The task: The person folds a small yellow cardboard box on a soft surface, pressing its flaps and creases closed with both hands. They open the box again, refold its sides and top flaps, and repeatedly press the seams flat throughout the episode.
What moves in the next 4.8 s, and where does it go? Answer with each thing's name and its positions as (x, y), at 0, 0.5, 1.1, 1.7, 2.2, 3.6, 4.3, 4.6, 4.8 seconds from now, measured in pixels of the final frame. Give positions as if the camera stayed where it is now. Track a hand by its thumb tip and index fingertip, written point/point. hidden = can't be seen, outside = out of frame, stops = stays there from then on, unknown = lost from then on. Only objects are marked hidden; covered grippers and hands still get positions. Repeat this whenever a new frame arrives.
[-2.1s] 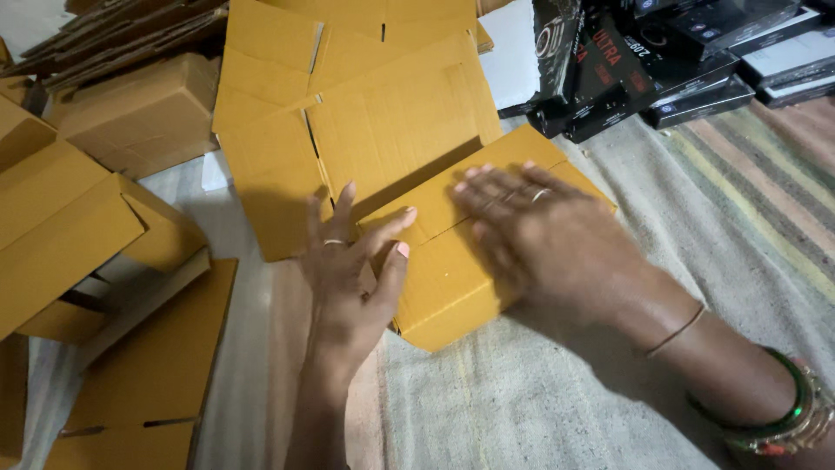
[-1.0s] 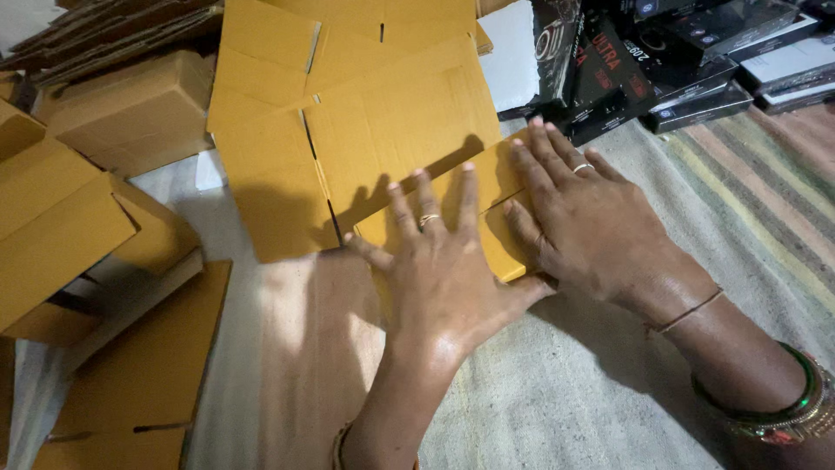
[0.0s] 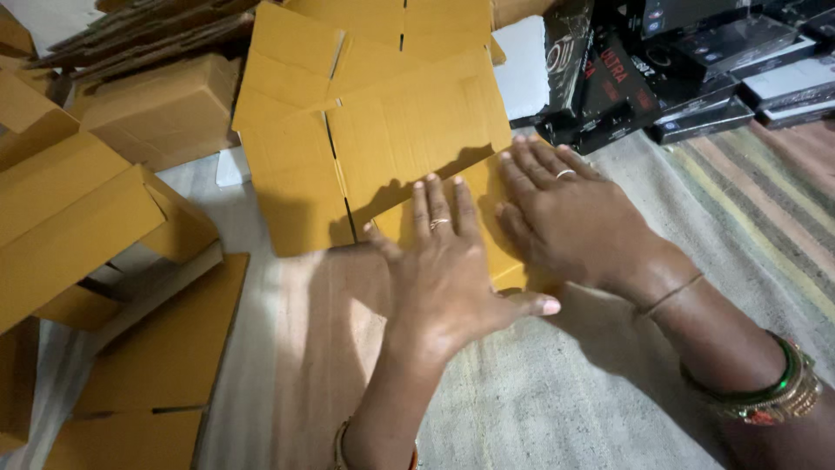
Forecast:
small yellow cardboard box: (488, 240) (493, 236) (487, 234) (489, 232) (499, 238) (530, 229) (524, 249) stops
left hand: (545, 309)/(456, 187) (531, 304)/(440, 178) (536, 297)/(458, 176) (550, 258)/(450, 182) (415, 239)/(400, 250) (539, 351)/(590, 328) (534, 333)/(451, 216) (541, 339)/(523, 264) (570, 367)/(533, 310)
right hand: (505, 210)/(512, 152) (551, 156)/(549, 128) (528, 199)/(507, 151) (513, 195)/(502, 143) (547, 171)/(569, 142) (603, 154)/(600, 135) (611, 190)/(571, 160) (592, 182)/(561, 171) (628, 181)/(567, 163)

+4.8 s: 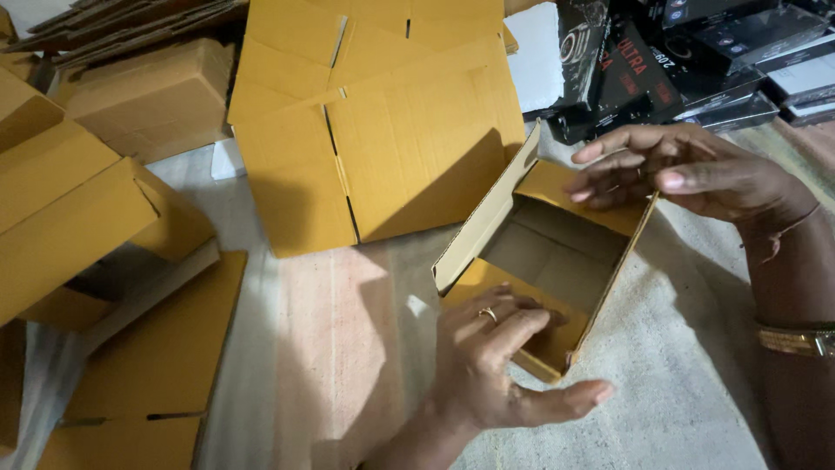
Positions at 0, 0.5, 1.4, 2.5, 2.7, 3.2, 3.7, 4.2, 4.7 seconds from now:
small yellow cardboard box: (545, 258) (530, 255) (542, 262) (545, 266) (525, 226) (500, 207) stops
left hand: (597, 386)/(554, 321) (506, 300)/(479, 355) (517, 292)/(488, 258) (512, 305)/(420, 223) (490, 271)/(366, 189) (457, 212)/(413, 169) (585, 250)/(552, 112) (592, 239)/(552, 115) (505, 217)/(414, 158)
right hand: (657, 183)/(587, 162) (616, 173)/(604, 183) (568, 176)/(558, 159) (560, 170)/(543, 198) (580, 131)/(551, 126) (576, 123)/(549, 123) (573, 128)/(559, 119) (571, 133)/(554, 122) (567, 130)/(549, 121)

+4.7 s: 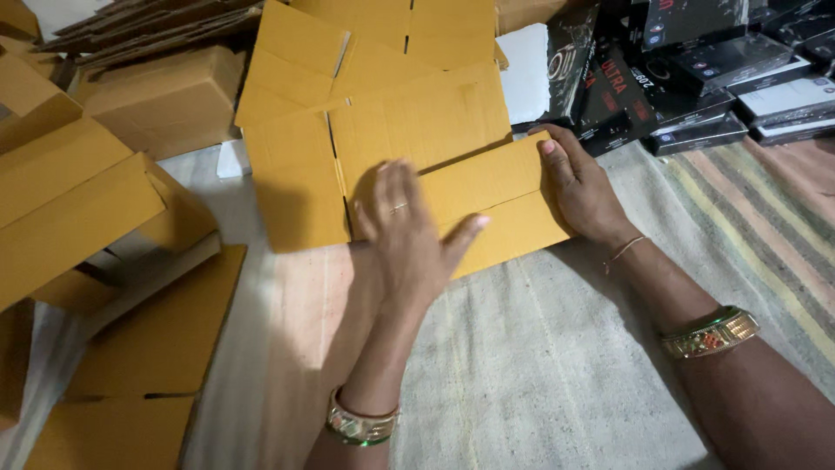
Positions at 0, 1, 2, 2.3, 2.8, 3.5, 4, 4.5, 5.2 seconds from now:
small yellow cardboard box: (480, 211) (486, 211) (485, 212) (488, 213) (486, 212) (488, 212) (489, 212) (488, 201) (500, 204)
left hand: (488, 219)/(405, 161) (440, 221)/(428, 200) (437, 217)/(427, 202) (441, 219)/(429, 201) (441, 222)/(427, 201) (445, 221)/(427, 201) (442, 226)/(429, 202) (459, 236)/(432, 195) (479, 249)/(446, 202)
right hand: (547, 140)/(533, 132) (445, 210)/(424, 165) (493, 176)/(480, 128) (559, 131)/(567, 93) (454, 212)/(424, 172) (565, 122)/(539, 138) (540, 131)/(523, 134) (573, 112)/(568, 93) (512, 155)/(505, 148)

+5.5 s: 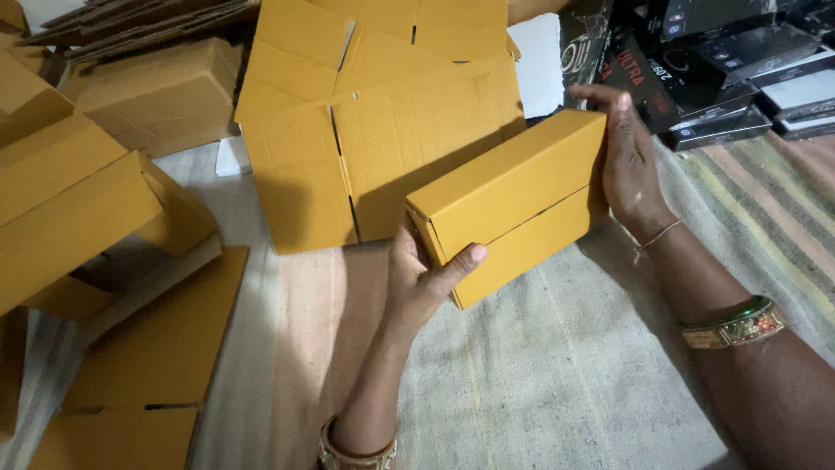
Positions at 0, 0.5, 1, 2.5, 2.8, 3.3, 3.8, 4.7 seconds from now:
small yellow cardboard box: (511, 204) (492, 204) (498, 199) (497, 196) (525, 217) (518, 197) (499, 197) (493, 201)
left hand: (477, 247)/(448, 203) (456, 224)/(400, 194) (570, 233)/(573, 106) (464, 240)/(429, 197) (479, 257)/(483, 233) (477, 289)/(449, 191) (455, 280)/(393, 181) (587, 237)/(511, 130)
right hand: (624, 100)/(574, 99) (580, 108)/(542, 118) (587, 100)/(550, 109) (616, 105)/(563, 101) (617, 100)/(552, 133) (581, 134)/(561, 118) (568, 147)/(555, 122) (558, 139)/(547, 110)

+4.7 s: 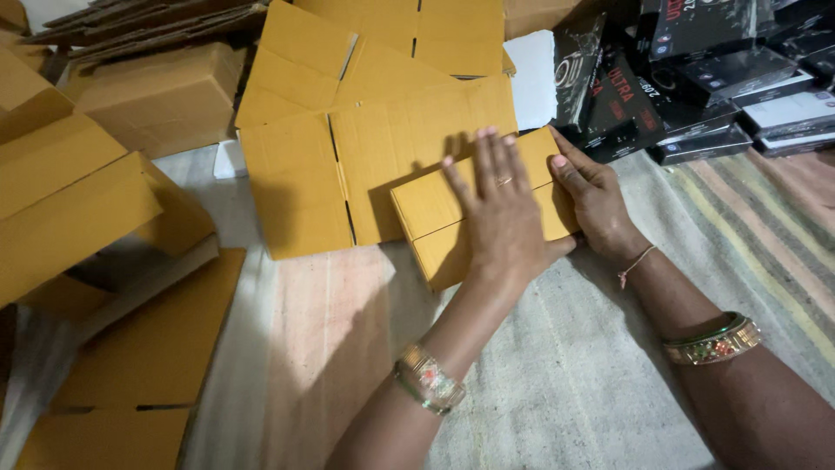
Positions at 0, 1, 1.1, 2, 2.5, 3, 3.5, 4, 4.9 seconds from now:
small yellow cardboard box: (488, 209) (483, 211) (486, 211) (491, 209) (486, 210) (498, 209) (503, 208) stops
left hand: (577, 245)/(506, 141) (512, 253)/(412, 170) (487, 231)/(378, 181) (444, 217)/(405, 189) (442, 214)/(415, 189) (471, 236)/(467, 219) (467, 223)/(462, 215) (468, 230)/(458, 213) (540, 267)/(482, 149)
right hand: (551, 150)/(541, 122) (546, 153)/(535, 125) (548, 154)/(538, 126) (562, 151)/(549, 129) (557, 143)/(555, 140) (572, 125)/(562, 110) (513, 175)/(497, 124) (533, 161)/(522, 118) (569, 121)/(546, 120)

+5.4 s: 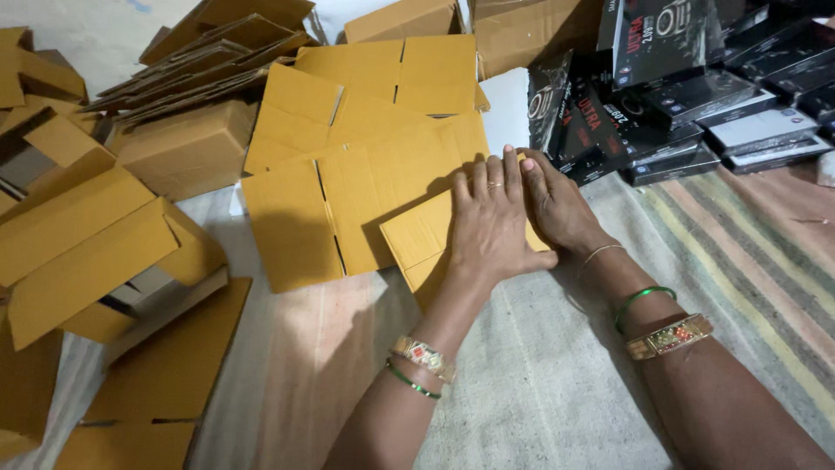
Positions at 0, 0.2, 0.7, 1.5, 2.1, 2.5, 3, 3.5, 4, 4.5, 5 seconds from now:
left hand: (548, 256)/(504, 149) (524, 268)/(470, 167) (442, 251)/(371, 206) (436, 258)/(416, 227) (435, 261)/(413, 225) (474, 270)/(390, 188) (549, 258)/(517, 152) (508, 283)/(424, 186) (434, 266)/(374, 220) (431, 263)/(418, 236) (465, 289)/(425, 244)
right hand: (524, 152)/(511, 145) (524, 156)/(510, 154) (524, 156)/(505, 155) (436, 244)/(409, 205) (527, 162)/(516, 136) (511, 162)/(497, 153) (524, 156)/(505, 147) (516, 159)/(500, 159) (528, 160)/(503, 157) (494, 191)/(477, 151) (456, 242)/(441, 214)

